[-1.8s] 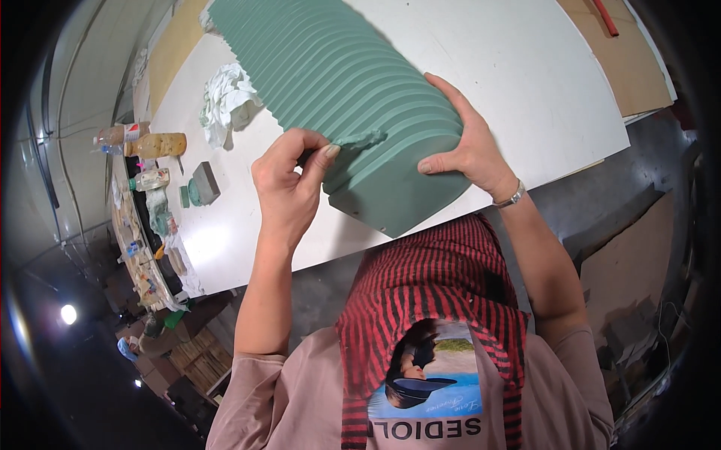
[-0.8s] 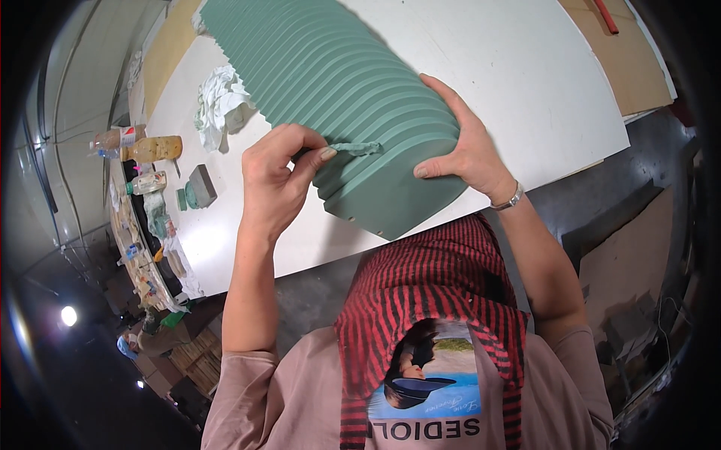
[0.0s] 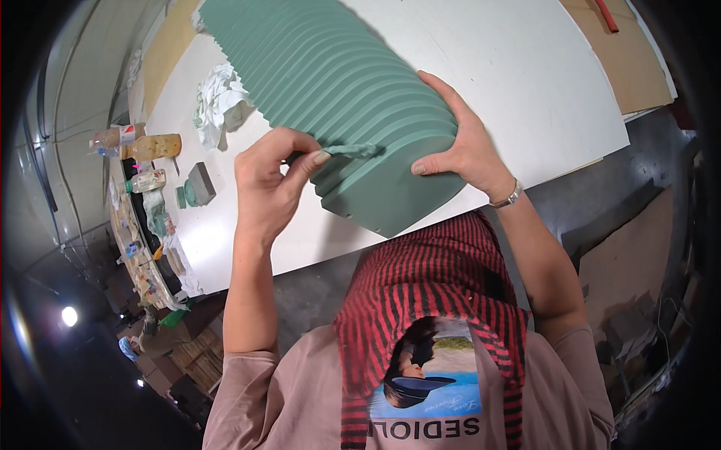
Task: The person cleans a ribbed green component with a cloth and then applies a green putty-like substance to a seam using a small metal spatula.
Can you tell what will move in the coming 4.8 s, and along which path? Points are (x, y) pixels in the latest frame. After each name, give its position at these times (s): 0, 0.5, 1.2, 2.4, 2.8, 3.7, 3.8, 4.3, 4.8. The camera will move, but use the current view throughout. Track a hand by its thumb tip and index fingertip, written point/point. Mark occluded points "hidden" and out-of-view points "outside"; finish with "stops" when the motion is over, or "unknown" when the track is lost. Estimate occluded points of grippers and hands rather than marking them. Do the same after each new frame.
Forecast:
ribbed green curved component: (331, 97) (333, 94) (336, 94) (331, 91) (332, 88) (325, 80) stops
small spatula coated with green putty: (340, 151) (349, 151) (327, 151) (335, 157) (342, 155) (283, 82) (286, 78) (281, 68) (263, 98)
left hand: (321, 151)/(311, 154) (333, 154)/(322, 154) (308, 155)/(301, 161) (319, 158)/(308, 159) (327, 160)/(314, 162) (266, 89)/(258, 89) (271, 85)/(262, 85) (266, 74)/(256, 78) (253, 103)/(244, 110)
right hand: (413, 171)/(421, 78) (413, 169)/(422, 79) (416, 176)/(434, 93) (418, 177)/(434, 94) (420, 179)/(437, 95) (429, 185)/(444, 100) stops

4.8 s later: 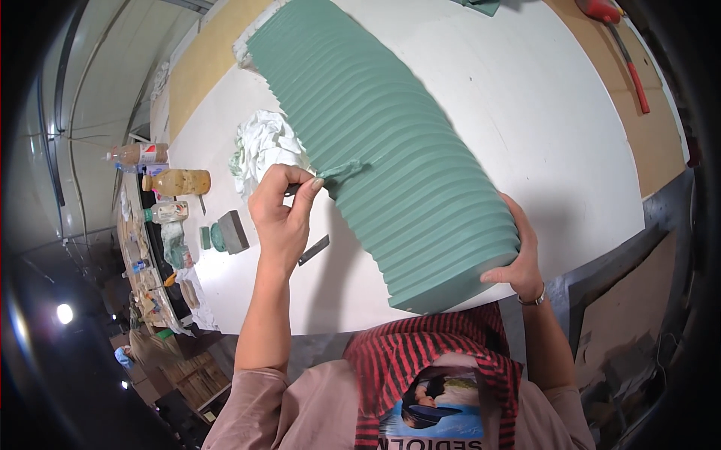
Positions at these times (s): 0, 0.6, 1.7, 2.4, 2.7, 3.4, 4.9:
ribbed green curved component: (386, 155) (385, 153) (383, 148) (380, 144) (379, 143) (385, 132) (395, 116)
small spatula coated with green putty: (328, 175) (355, 187) (309, 159) (317, 145) (315, 149) (308, 153) (295, 150)
left hand: (316, 179)/(306, 185) (342, 190)/(329, 193) (297, 161)/(290, 171) (305, 148)/(300, 156) (303, 150)/(296, 160) (300, 156)/(294, 165) (290, 156)/(292, 161)

